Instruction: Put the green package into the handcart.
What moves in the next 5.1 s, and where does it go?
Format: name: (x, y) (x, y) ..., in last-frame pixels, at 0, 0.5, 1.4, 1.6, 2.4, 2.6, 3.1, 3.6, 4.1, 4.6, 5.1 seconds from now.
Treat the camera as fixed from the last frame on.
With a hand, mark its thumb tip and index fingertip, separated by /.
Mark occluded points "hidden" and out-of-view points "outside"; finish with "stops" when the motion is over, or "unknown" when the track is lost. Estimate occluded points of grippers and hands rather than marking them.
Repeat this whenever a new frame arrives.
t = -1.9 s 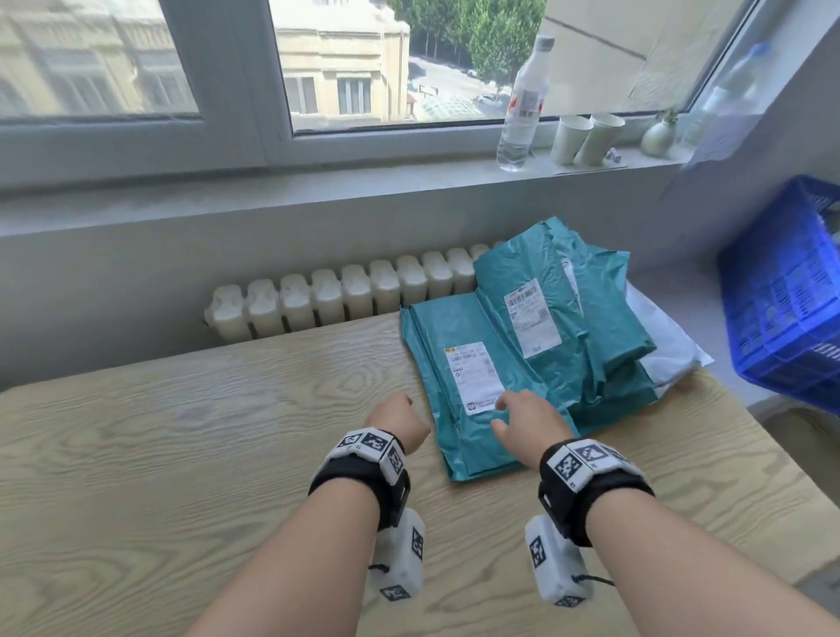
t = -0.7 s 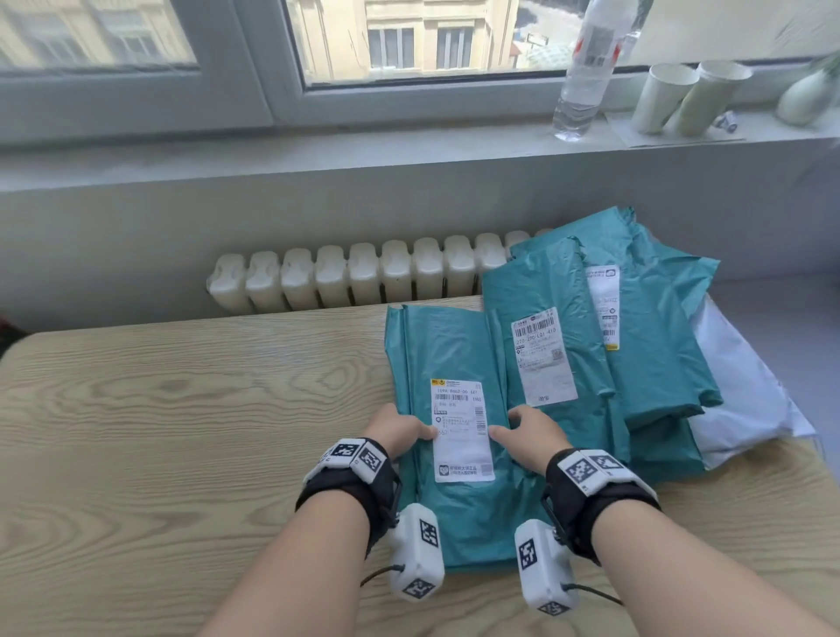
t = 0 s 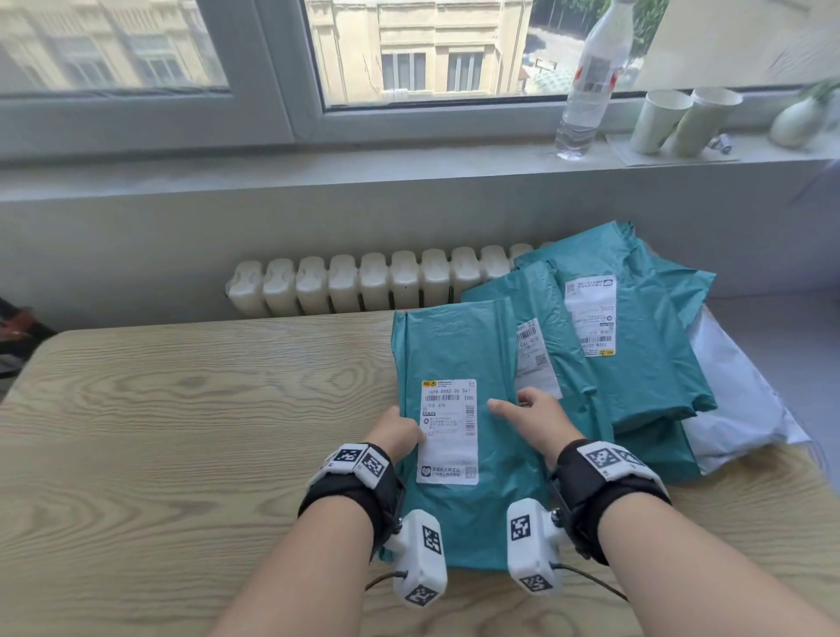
green package with white label: (462, 431) (454, 428) (43, 622) outside outside outside outside outside outside stops
left hand: (421, 441)/(420, 422) (411, 402)/(391, 399) (40, 580)/(57, 555) outside outside outside outside outside outside outside outside
right hand: (482, 407)/(495, 410) (493, 408)/(482, 391) (144, 541)/(119, 529) outside outside outside outside outside outside outside outside

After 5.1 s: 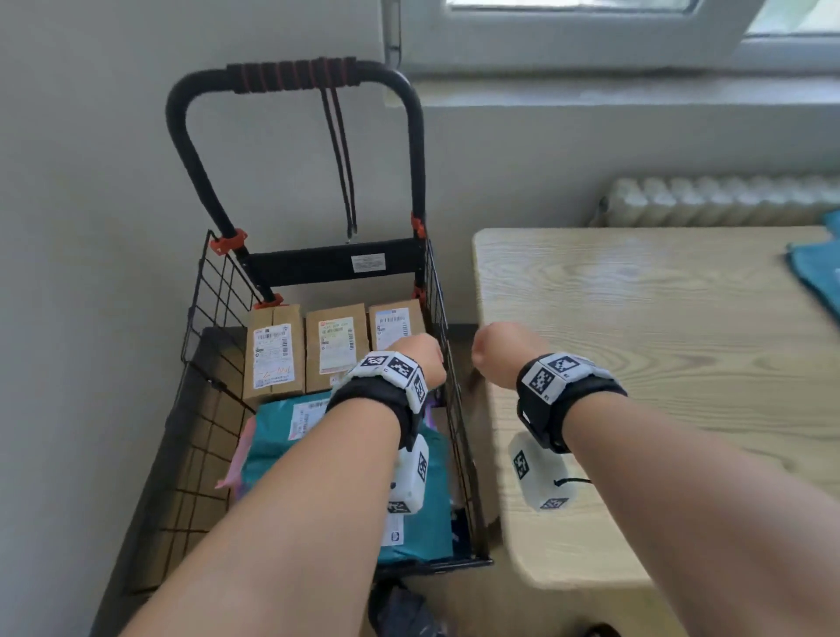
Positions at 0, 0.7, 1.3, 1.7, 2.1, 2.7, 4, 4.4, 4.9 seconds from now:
flat green package with white label: (820, 273) (820, 273) (820, 273) (820, 273) (820, 273) (820, 273) outside outside (798, 301)
left hand: (436, 368)/(436, 366) (748, 399)/(738, 384) outside outside outside outside outside outside (833, 286)/(827, 268)
right hand: (484, 348)/(484, 362) (803, 389)/(782, 391) outside outside outside outside outside outside outside

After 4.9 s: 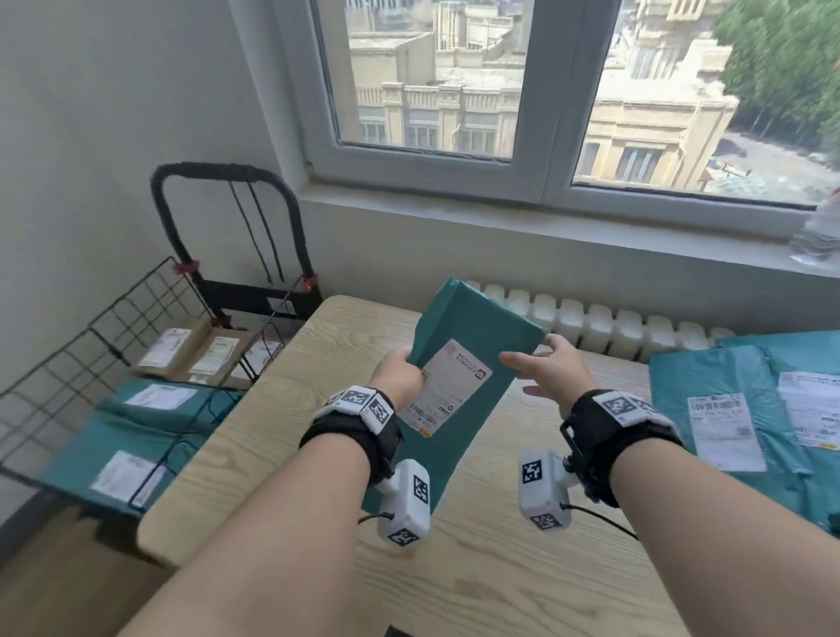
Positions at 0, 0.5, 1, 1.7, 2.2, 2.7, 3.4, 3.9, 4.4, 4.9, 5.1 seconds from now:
flat green package with white label: (446, 394) (222, 433) (142, 407) (136, 308) (86, 309) (56, 368) (47, 415) outside stops
left hand: (415, 374)/(434, 363) (224, 408)/(239, 391) (134, 406)/(142, 398) (121, 344)/(121, 363) (119, 347)/(118, 351) (81, 408)/(74, 391) (117, 435)/(144, 425) (125, 419)/(133, 421) (189, 406)/(200, 410) (299, 473)/(322, 461) (357, 512)/(382, 493)
right hand: (502, 354)/(522, 340) (317, 387)/(319, 376) (272, 367)/(283, 352) (267, 319)/(291, 315) (204, 359)/(217, 350) (170, 418)/(179, 424) (162, 470)/(183, 481) (162, 421)/(162, 428) (197, 413)/(209, 413) (319, 503)/(337, 500) (386, 547)/(399, 544)

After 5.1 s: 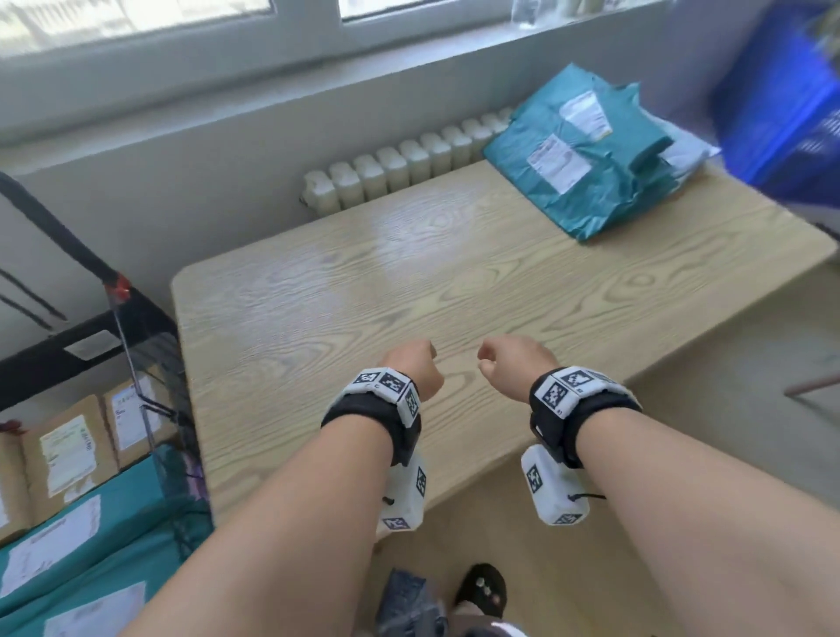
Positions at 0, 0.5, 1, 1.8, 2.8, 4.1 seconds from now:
green package with barcode label: (560, 168) (560, 168) (560, 168) (560, 168) (561, 180) (494, 215)
left hand: (434, 370)/(432, 349) (525, 319)/(524, 307) (550, 244)/(545, 241) (575, 171)/(562, 169) (569, 198)/(549, 197) (482, 204)/(469, 200)
right hand: (482, 360)/(481, 357) (578, 317)/(575, 319) (600, 253)/(594, 257) (616, 154)/(606, 150) (572, 155)/(571, 157) (514, 182)/(505, 182)

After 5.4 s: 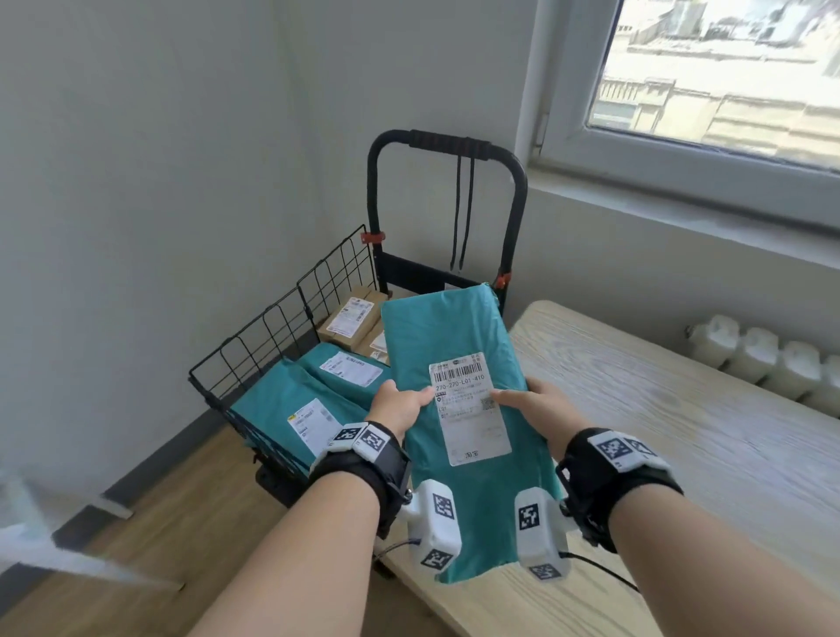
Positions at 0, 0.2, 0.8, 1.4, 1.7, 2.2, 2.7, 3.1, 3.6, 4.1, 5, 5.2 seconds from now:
green package with barcode label: (466, 418) (447, 380) (384, 318) (390, 292) (391, 302) (395, 332) stops
left hand: (440, 387)/(421, 388) (413, 358)/(405, 361) (359, 325)/(343, 321) (361, 268)/(373, 267) (371, 289)/(374, 272) (370, 339)/(378, 324) (367, 328)/(377, 316) (399, 306)/(410, 301) (485, 336)/(498, 334) (687, 513)/(697, 497) outside outside
right hand: (490, 394)/(491, 388) (478, 362)/(480, 359) (447, 315)/(473, 321) (413, 292)/(418, 300) (419, 321)/(422, 332) (425, 359)/(419, 377) (422, 357)/(417, 353) (441, 324)/(435, 316) (524, 353)/(520, 361) (757, 587)/(756, 557) outside outside

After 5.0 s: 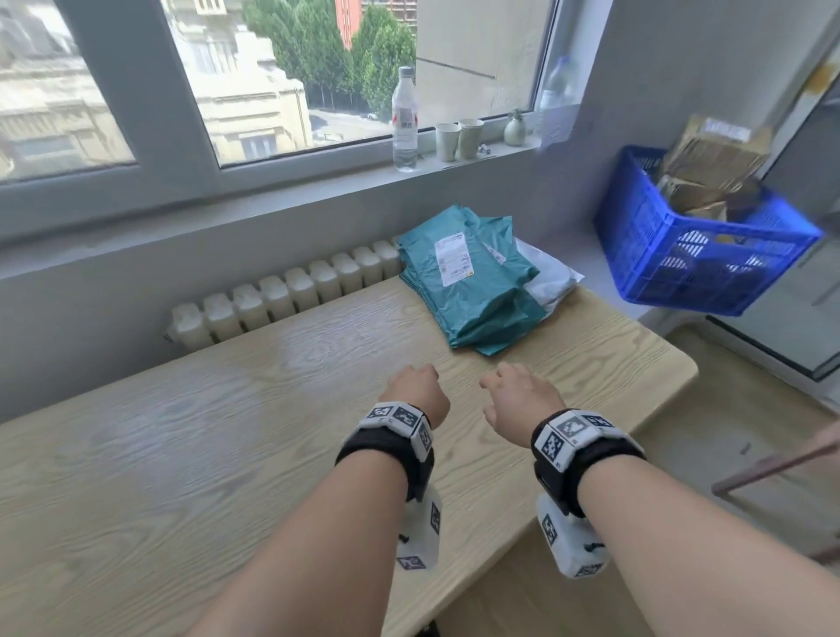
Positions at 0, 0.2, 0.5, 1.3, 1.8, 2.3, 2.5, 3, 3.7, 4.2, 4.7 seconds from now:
wrinkled green package with white label: (459, 269) (459, 269) (459, 269) (459, 269) (453, 284) (447, 288) (448, 285) (413, 296) (313, 367) (170, 488) (47, 585)
left hand: (429, 388)/(432, 374) (435, 363)/(434, 353) (433, 349)/(430, 343) (448, 297)/(433, 296) (459, 291)/(436, 295) (455, 295)/(427, 306) (460, 285)/(429, 298) (428, 292)/(401, 300) (328, 394)/(309, 385) (175, 542)/(152, 528) outside/(10, 630)
right hand: (482, 400)/(481, 380) (480, 369)/(482, 351) (482, 347)/(482, 339) (494, 277)/(493, 269) (481, 265)/(484, 260) (470, 270)/(481, 262) (470, 272)/(472, 263) (452, 283)/(441, 274) (372, 350)/(355, 351) (245, 463)/(212, 476) (125, 555)/(101, 557)

